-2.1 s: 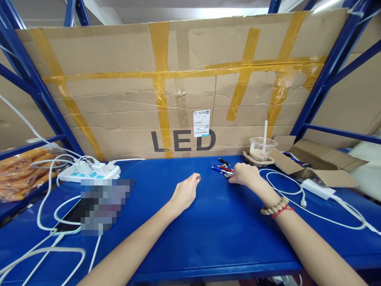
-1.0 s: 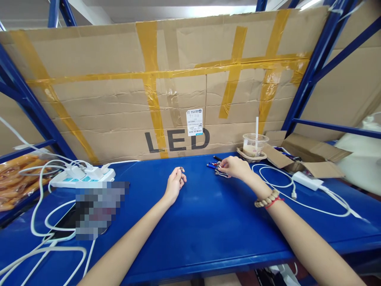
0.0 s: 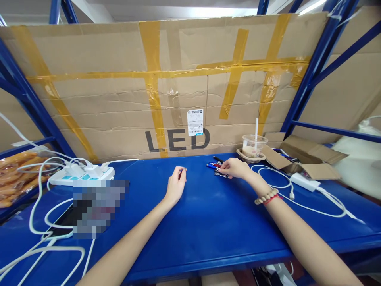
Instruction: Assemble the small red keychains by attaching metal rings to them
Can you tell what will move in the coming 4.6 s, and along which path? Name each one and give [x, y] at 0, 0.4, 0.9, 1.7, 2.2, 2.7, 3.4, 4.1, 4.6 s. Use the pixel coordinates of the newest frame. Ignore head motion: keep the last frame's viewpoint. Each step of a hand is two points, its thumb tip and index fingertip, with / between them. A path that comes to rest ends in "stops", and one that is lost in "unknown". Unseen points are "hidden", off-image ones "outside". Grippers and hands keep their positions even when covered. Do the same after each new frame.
small red keychain body: [181, 171] [191, 178] [194, 179] [196, 183] [193, 175] [195, 175] [194, 179] [190, 175] [186, 176]
small metal ring clasp: hidden [202, 165] [193, 178] [190, 183] [189, 176] [192, 176] [195, 178] [178, 210] [178, 210]
left hand: [185, 170]/[187, 172] [196, 177]/[198, 177] [198, 181]/[200, 180] [198, 186]/[201, 180] [192, 176]/[197, 177] [194, 177]/[198, 179] [194, 181]/[197, 181] [192, 176]/[193, 175] [191, 175]/[189, 173]
right hand: [219, 170]/[222, 174] [202, 168]/[200, 167] [197, 176]/[198, 177] [194, 185]/[203, 180] [195, 176]/[195, 173] [197, 178]/[196, 175] [197, 180]/[201, 180] [193, 177]/[196, 178] [185, 221]/[180, 210]

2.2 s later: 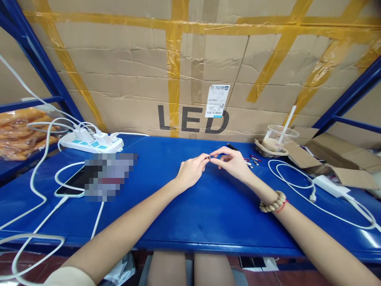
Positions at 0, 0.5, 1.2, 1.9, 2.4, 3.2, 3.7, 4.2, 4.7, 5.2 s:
small red keychain body: [208, 158] [210, 159] [208, 162] [203, 158] [199, 158] [199, 161] [194, 155] [196, 156] [197, 156] [199, 156]
small metal ring clasp: [210, 157] [216, 157] [217, 161] [197, 192] [197, 192] [187, 201] [200, 181] [205, 177] [204, 177] [210, 166]
left hand: [207, 159]/[211, 160] [209, 161]/[212, 163] [209, 164]/[211, 165] [206, 159]/[207, 158] [205, 158]/[202, 156] [206, 161]/[203, 158] [199, 157]/[199, 155] [201, 156]/[200, 155] [202, 158]/[202, 157] [201, 155]/[206, 157]
right hand: [211, 160]/[210, 156] [214, 162]/[212, 158] [212, 164]/[215, 164] [209, 160]/[210, 161] [196, 203]/[190, 191] [190, 203]/[185, 198] [204, 181]/[197, 181] [206, 178]/[201, 177] [201, 179]/[197, 174] [207, 166]/[203, 166]

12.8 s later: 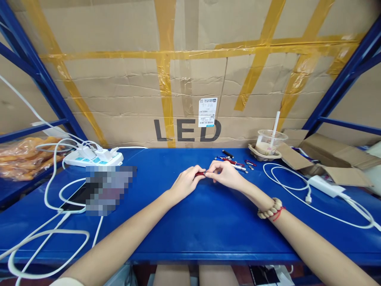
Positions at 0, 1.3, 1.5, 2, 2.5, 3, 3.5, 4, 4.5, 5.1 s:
right hand: [203, 176]/[209, 177] [204, 174]/[207, 174] [204, 174]/[207, 175] [204, 174]/[207, 175] [206, 173]/[208, 174] [204, 173]/[208, 173] [208, 172]/[205, 169] [209, 173]/[208, 175] stops

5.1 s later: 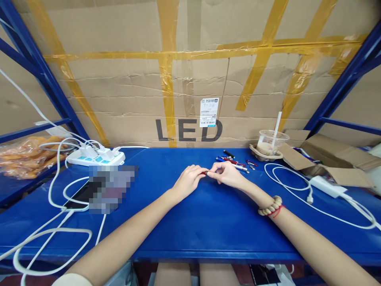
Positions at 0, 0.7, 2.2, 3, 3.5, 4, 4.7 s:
right hand: [206, 174]/[211, 177] [208, 171]/[208, 169] [205, 168]/[208, 168] [206, 168]/[204, 166] [207, 170]/[206, 168] [207, 172]/[205, 166] [208, 172]/[208, 171]

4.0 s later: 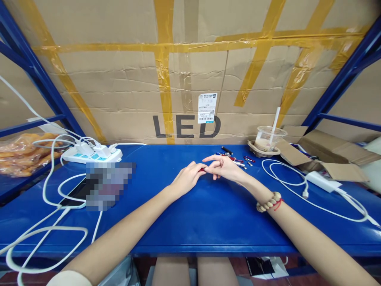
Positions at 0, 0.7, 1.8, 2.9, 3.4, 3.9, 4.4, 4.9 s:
right hand: [205, 169]/[202, 162] [206, 168]/[206, 167] [204, 171]/[205, 170] [205, 168]/[206, 169] [204, 167]/[207, 170] [204, 166]/[208, 171] [203, 165]/[207, 171] [205, 168]/[202, 161]

